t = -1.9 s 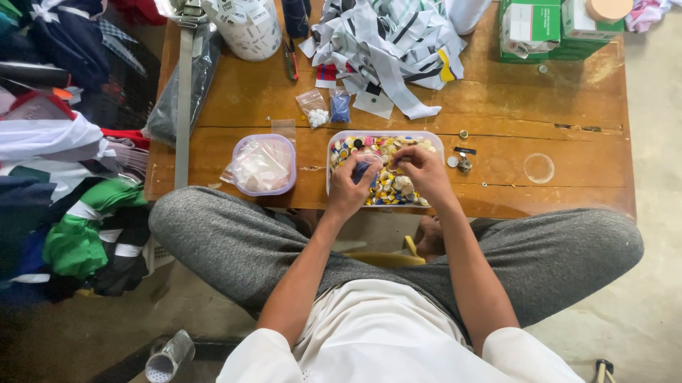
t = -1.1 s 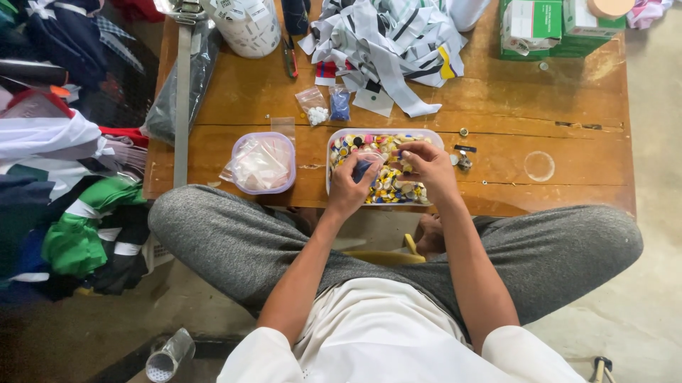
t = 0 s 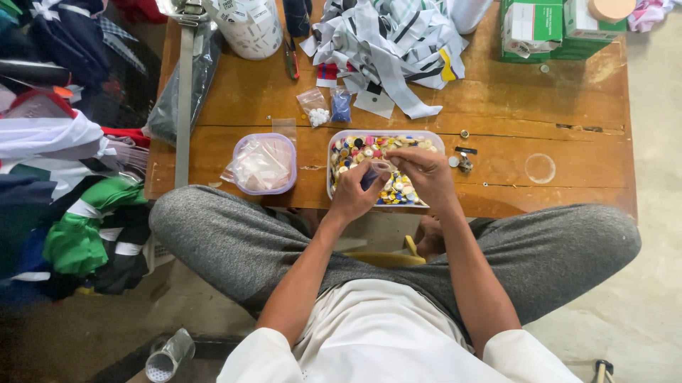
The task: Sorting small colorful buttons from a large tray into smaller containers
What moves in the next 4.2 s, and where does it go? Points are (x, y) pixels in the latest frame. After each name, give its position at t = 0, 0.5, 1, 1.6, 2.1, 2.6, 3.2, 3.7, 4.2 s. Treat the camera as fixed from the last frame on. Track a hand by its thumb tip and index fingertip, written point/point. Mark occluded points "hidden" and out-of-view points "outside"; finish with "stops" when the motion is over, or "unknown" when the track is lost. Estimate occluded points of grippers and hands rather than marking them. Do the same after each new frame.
small clear plastic bag of blue buttons: (374, 174) (365, 166) (375, 165) (365, 158) (362, 160) (363, 158) (355, 156) (357, 159) (363, 167)
left hand: (390, 175)/(382, 175) (382, 167)/(375, 159) (388, 176)/(375, 156) (374, 168)/(366, 149) (371, 167)/(364, 158) (372, 162)/(363, 157) (364, 159)/(355, 148) (366, 162)/(359, 150) (383, 164)/(372, 157)
right hand: (389, 159)/(386, 152) (399, 171)/(400, 160) (388, 201)/(389, 168) (393, 174)/(388, 160) (406, 159)/(398, 147) (412, 171)/(397, 148) (419, 161)/(411, 151) (406, 156)/(404, 149) (401, 170)/(394, 165)

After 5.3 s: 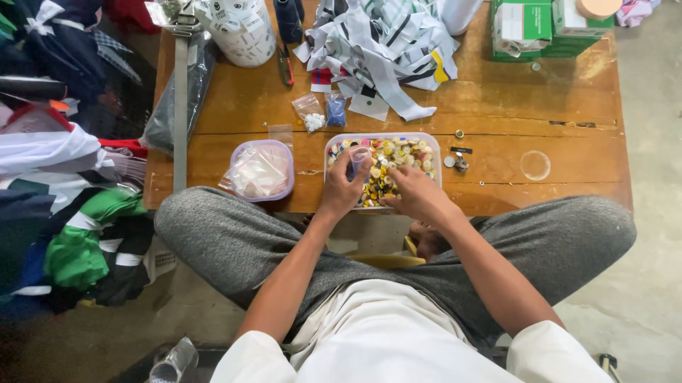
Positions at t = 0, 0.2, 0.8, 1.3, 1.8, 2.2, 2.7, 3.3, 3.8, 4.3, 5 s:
small clear plastic bag of blue buttons: (357, 163) (357, 163) (364, 163) (360, 163) (359, 164) (362, 169) (368, 172) (375, 182) (364, 167) stops
left hand: (372, 160)/(369, 152) (371, 161)/(365, 151) (374, 173)/(364, 156) (373, 171)/(363, 152) (371, 171)/(363, 153) (383, 171)/(370, 158) (388, 173)/(377, 169) (401, 185)/(385, 177) (378, 173)/(369, 157) (375, 170)/(364, 163) (373, 167)/(367, 162)
right hand: (386, 204)/(389, 176) (382, 195)/(386, 173) (401, 156)/(393, 151) (401, 172)/(390, 147) (404, 170)/(392, 154) (405, 174)/(388, 158) (403, 168)/(386, 153) (380, 164)/(367, 153) (396, 181)/(394, 174) (391, 176)/(386, 167) (397, 165)/(391, 154)

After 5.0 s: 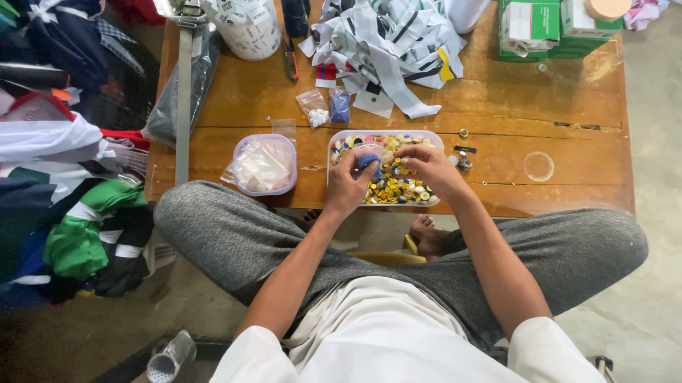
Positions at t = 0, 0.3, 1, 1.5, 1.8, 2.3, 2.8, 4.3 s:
small clear plastic bag of blue buttons: (368, 160) (363, 158) (365, 164) (369, 167) (377, 175) (370, 166) (372, 160) (363, 161)
small blue button: hidden hidden (404, 149) (400, 153) (391, 160) hidden hidden hidden
left hand: (377, 163)/(372, 158) (371, 161)/(367, 157) (383, 165)/(371, 155) (391, 168)/(377, 159) (396, 179)/(384, 167) (383, 166)/(381, 159) (384, 170)/(370, 153) (375, 161)/(366, 155)

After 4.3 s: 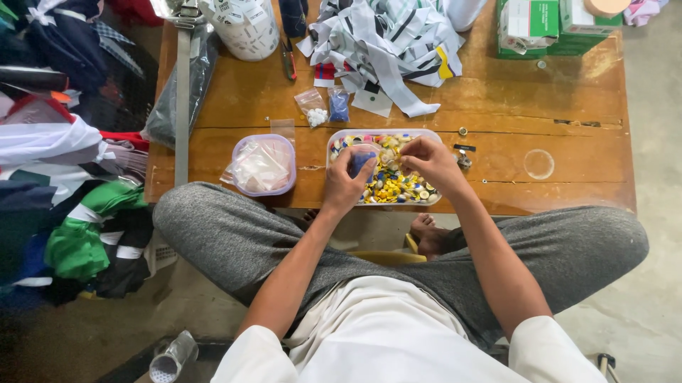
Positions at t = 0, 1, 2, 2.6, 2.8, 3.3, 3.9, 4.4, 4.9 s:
small clear plastic bag of blue buttons: (362, 161) (362, 161) (378, 167) (379, 167) (377, 169) (378, 171) (374, 162) (369, 159) (367, 162)
left hand: (374, 160)/(366, 154) (376, 160)/(368, 155) (391, 183)/(386, 159) (392, 180)/(381, 157) (387, 181)/(381, 160) (387, 181)/(381, 166) (386, 169)/(376, 162) (381, 165)/(373, 159) (382, 164)/(374, 160)
right hand: (402, 160)/(400, 151) (398, 163)/(395, 156) (391, 165)/(390, 157) (396, 164)/(390, 155) (392, 166)/(388, 158) (389, 170)/(381, 163) (402, 151)/(396, 134) (398, 180)/(393, 167) (405, 153)/(397, 148)

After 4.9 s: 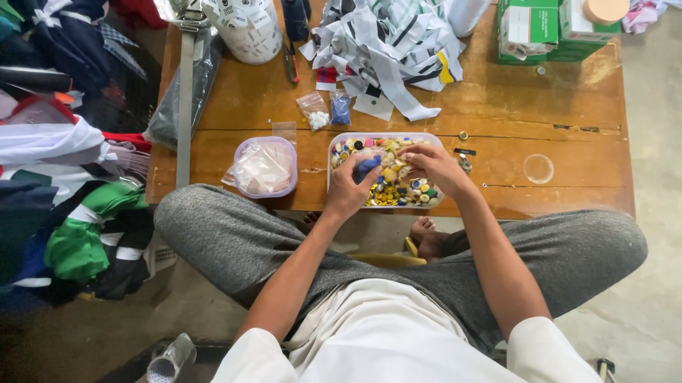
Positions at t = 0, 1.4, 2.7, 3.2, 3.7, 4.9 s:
small clear plastic bag of blue buttons: (369, 165) (371, 167) (381, 176) (374, 170) (369, 167) (370, 166)
left hand: (383, 167)/(375, 162) (388, 169)/(380, 167) (397, 178)/(386, 180) (389, 170)/(379, 172) (385, 167)/(379, 164) (387, 167)/(382, 162)
right hand: (406, 156)/(398, 152) (404, 171)/(404, 163) (403, 162)/(402, 143) (380, 188)/(381, 161) (390, 168)/(387, 156) (402, 163)/(390, 154)

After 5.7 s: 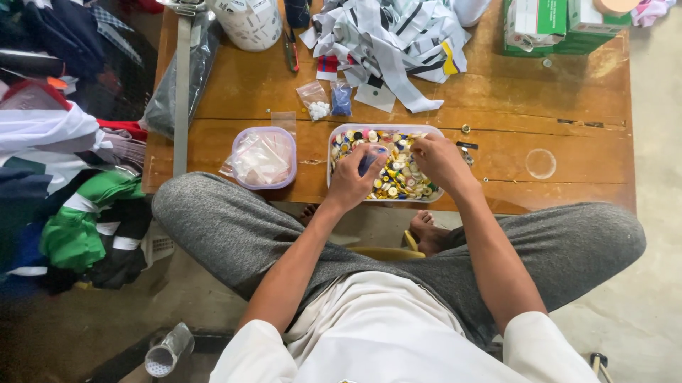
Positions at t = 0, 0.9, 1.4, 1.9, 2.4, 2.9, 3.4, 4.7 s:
left hand: (388, 161)/(383, 156) (397, 168)/(382, 159) (397, 173)/(390, 162) (395, 173)/(386, 146) (385, 164)/(377, 151) (384, 160)/(381, 151) stops
right hand: (417, 158)/(413, 152) (402, 148)/(400, 139) (396, 154)/(391, 146) (397, 181)/(402, 164) (400, 169)/(398, 157) (401, 159)/(397, 148) (405, 157)/(400, 146) (402, 166)/(393, 159)

